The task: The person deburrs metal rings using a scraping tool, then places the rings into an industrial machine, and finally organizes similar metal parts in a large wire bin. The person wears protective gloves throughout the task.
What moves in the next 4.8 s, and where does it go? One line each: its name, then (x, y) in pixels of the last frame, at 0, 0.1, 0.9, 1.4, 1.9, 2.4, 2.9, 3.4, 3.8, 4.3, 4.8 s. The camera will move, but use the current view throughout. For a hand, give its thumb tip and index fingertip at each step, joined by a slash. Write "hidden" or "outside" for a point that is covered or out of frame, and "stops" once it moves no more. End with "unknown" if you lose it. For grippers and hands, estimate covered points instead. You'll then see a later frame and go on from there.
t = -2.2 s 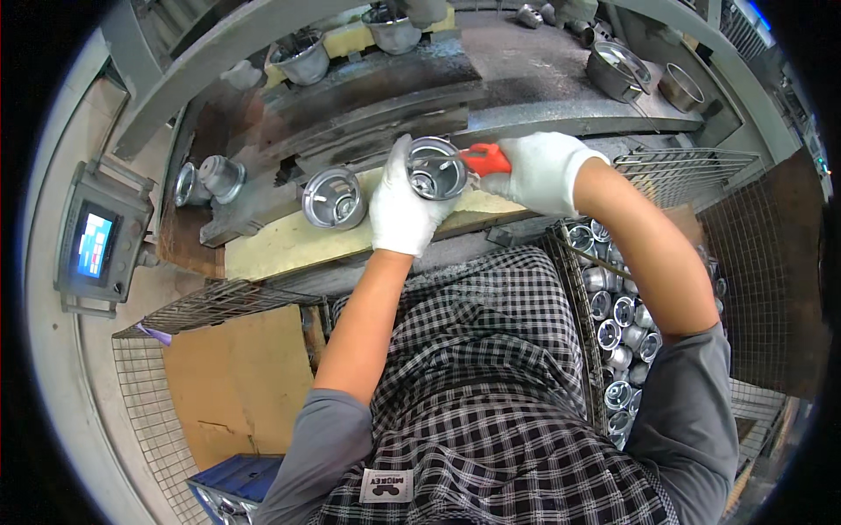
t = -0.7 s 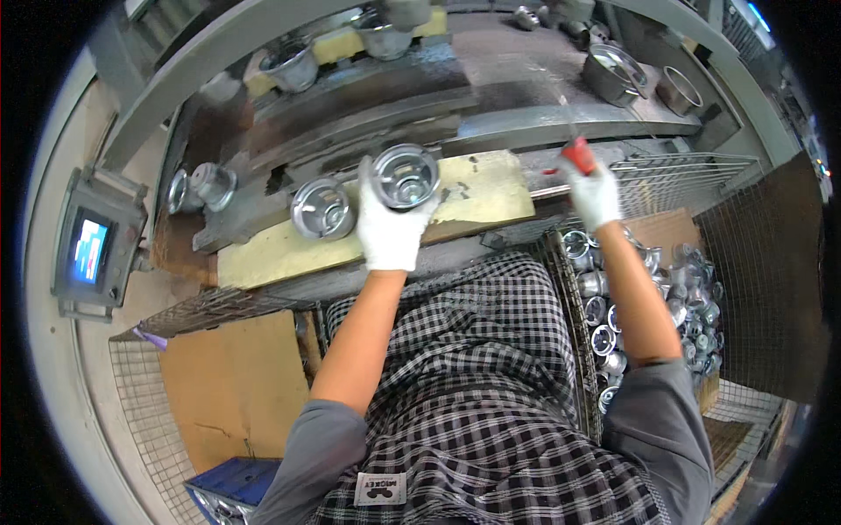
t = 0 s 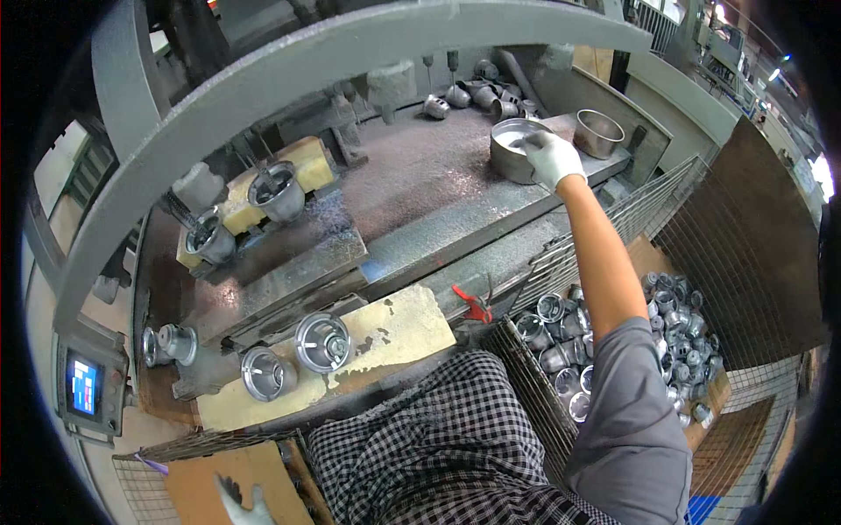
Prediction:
small brush: (526, 142) (523, 141) (317, 128) (353, 99) (492, 68) (346, 174) (165, 331) (171, 321) (197, 315) (231, 316) (519, 166)
left hand: (257, 490)/(219, 473) (245, 498)/(212, 484) (312, 494)/(303, 493) (313, 501)/(299, 499) (310, 505)/(311, 506) (328, 512)/(321, 512) (355, 504)/(350, 503) (355, 502)/(350, 500) (364, 504)/(362, 503) (334, 500)/(327, 498) (288, 394)/(283, 349)
right hand: (527, 146)/(526, 139) (525, 143)/(527, 139) (380, 119)/(386, 104) (415, 99)/(422, 93) (530, 92)/(529, 80) (475, 178)/(465, 149) (199, 297)/(193, 283) (235, 273)/(229, 249) (308, 242)/(301, 227) (347, 235)/(346, 220) (540, 167)/(527, 152)

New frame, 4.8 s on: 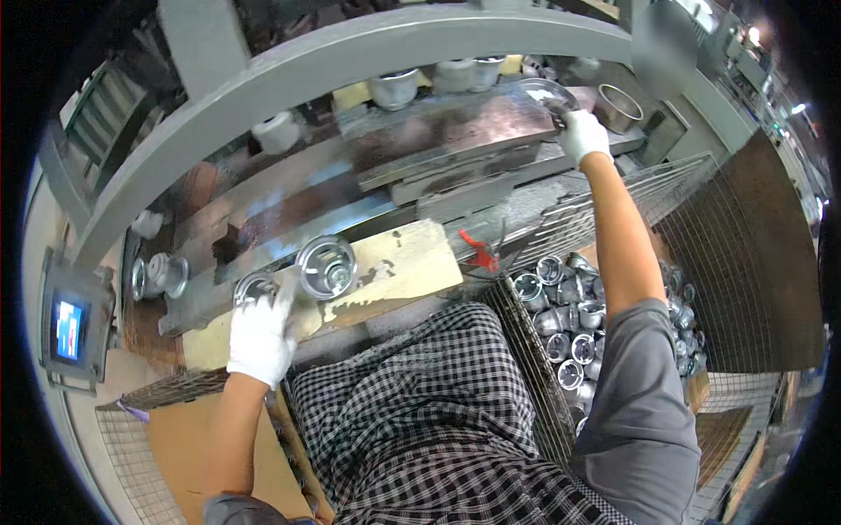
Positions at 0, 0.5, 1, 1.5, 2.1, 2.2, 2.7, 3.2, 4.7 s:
flanged metal cup: (259, 294) (292, 289) (184, 505) outside hidden hidden hidden hidden hidden
flanged metal cup: (326, 268) (297, 308) (195, 511) outside hidden hidden hidden hidden hidden
flanged metal cup: (168, 274) (168, 274) (168, 274) (168, 274) (168, 274) (168, 274) (174, 263) (260, 373) (190, 344)
flanged metal cup: (143, 280) (143, 280) (143, 280) (143, 280) (143, 280) (143, 280) (143, 274) (213, 325) (222, 328)
left hand: (285, 322)/(287, 271) (279, 325)/(275, 301) (190, 516)/(179, 505) outside (196, 486)/(167, 480) (188, 392)/(152, 376) (183, 258)/(165, 258) (279, 389)/(219, 351) (223, 223)/(199, 195)
right hand: (569, 127)/(558, 111) (593, 151)/(589, 119) (587, 129)/(591, 124) unknown

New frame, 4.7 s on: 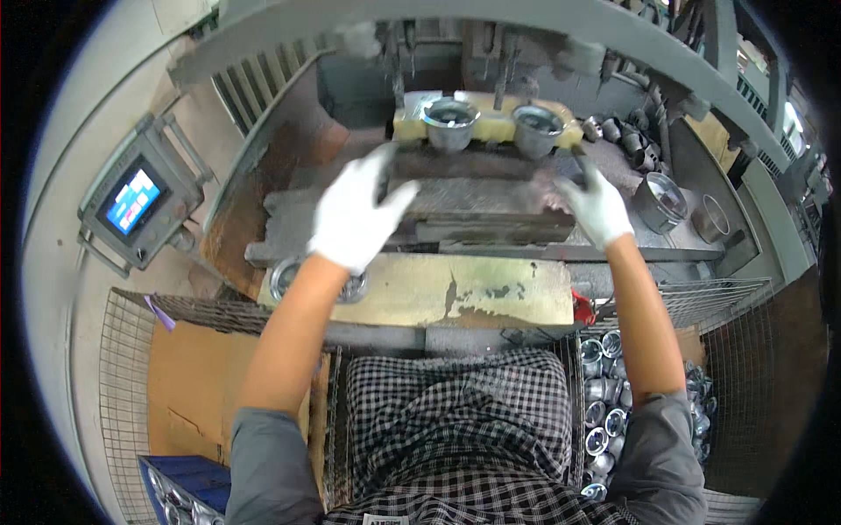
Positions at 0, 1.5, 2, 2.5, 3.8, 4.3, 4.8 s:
red air blow gun: (582, 310) (582, 310) (582, 310) (582, 310) (582, 310) (679, 314) (486, 287)
flanged metal cup: (449, 125) (449, 125) (449, 125) (449, 125) (446, 259) (438, 259) (411, 295)
flanged metal cup: (286, 280) (286, 280) (288, 283) (402, 131) stops
flanged metal cup: (347, 285) (347, 285) (403, 255) (496, 123) (494, 135) stops
left hand: (404, 189)/(382, 152) (392, 325)/(345, 282) (309, 289)/(293, 291) (418, 142)/(393, 138) (433, 293)/(390, 224) (448, 275)/(409, 224) (430, 291)/(386, 247)
right hand: (560, 185)/(574, 157) (486, 315)/(506, 269) (405, 289)/(423, 273) (488, 135)/(509, 126) (584, 330)/(598, 317) (658, 308)/(658, 288) (480, 310)/(502, 287)

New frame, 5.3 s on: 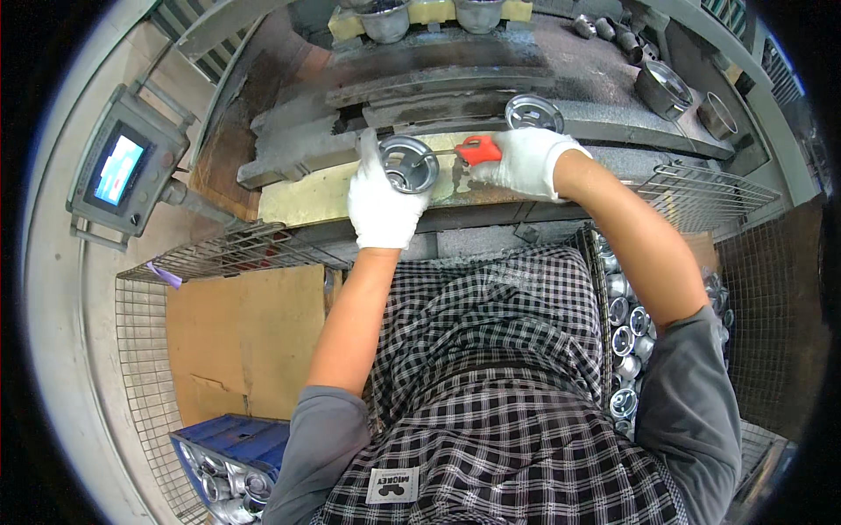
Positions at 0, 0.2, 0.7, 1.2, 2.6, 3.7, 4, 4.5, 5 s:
red air blow gun: (478, 150) (470, 149) (454, 156) (473, 180) (561, 130) (571, 170) (602, 169) (660, 148) (601, 186)
flanged metal cup: (406, 165) (407, 166) (406, 168) (410, 171) (383, 154) stops
flanged metal cup: (534, 117) (534, 117) (534, 117) (534, 117) hidden (505, 145) (503, 146) (475, 140) (481, 139)
left hand: (434, 170)/(371, 133) (433, 172)/(370, 135) (433, 180)/(370, 139) (431, 187)/(372, 144) unknown
right hand: (472, 176)/(495, 161) (463, 173)/(487, 160) (457, 181)/(483, 171) (482, 204)/(500, 191) (557, 151)/(563, 145) (574, 195)/(590, 189) (598, 192)/(613, 184) (639, 160)/(644, 152) (668, 120)/(694, 101)

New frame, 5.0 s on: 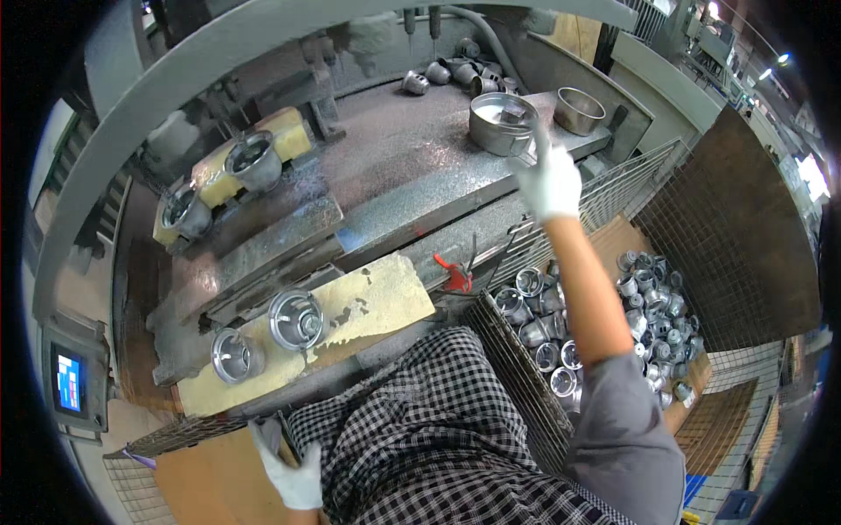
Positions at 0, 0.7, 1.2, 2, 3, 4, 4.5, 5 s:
small brush: (518, 121) (537, 133) (325, 89) (447, 43) (331, 226) (195, 246) (244, 220) (333, 179)
left hand: (321, 451)/(250, 426) (289, 484)/(262, 476) (291, 476)/(272, 474) (297, 480)/(282, 478) (314, 486)/(305, 483) (338, 484)/(335, 482) (330, 485)/(327, 484) (325, 490)/(318, 489)
right hand: (510, 169)/(536, 128) (557, 143)/(551, 133) (361, 110)/(367, 90) (461, 56)/(465, 45) (399, 256)/(390, 231) (219, 239)/(214, 227) (290, 223)/(289, 211) (383, 201)/(361, 177)

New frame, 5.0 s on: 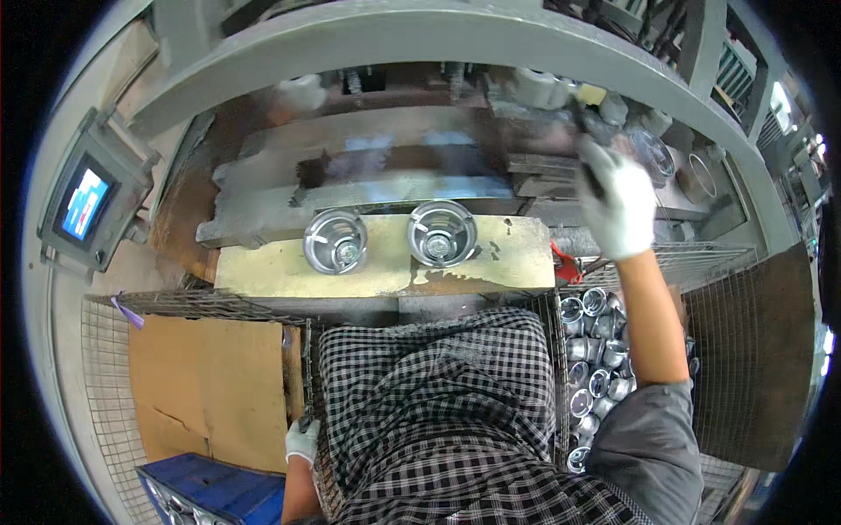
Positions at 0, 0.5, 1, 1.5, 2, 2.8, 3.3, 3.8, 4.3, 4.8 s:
red air blow gun: (565, 268) (565, 268) (565, 268) (649, 287) (601, 484) (554, 511) (612, 462) (549, 462) outside (628, 412)
small brush: (593, 131) (654, 162) (661, 160) hidden hidden hidden hidden hidden hidden hidden
left hand: (316, 422)/(307, 418) (295, 450)/(290, 442) (299, 449)/(299, 444) (326, 448)/(319, 442) (306, 402)/(294, 389) (325, 428)/(315, 419) (318, 436)/(307, 428) (320, 442)/(308, 433) (328, 429)/(321, 422) (310, 414)/(296, 402)
right hand: (583, 171)/(581, 140) (653, 182)/(648, 165) (556, 299)/(569, 289) (643, 277)/(643, 265) (612, 488)/(629, 469) (572, 501)/(577, 483) (620, 456)/(632, 438) (565, 459)/(575, 440) (578, 520)/(578, 501) (619, 416)/(624, 390)

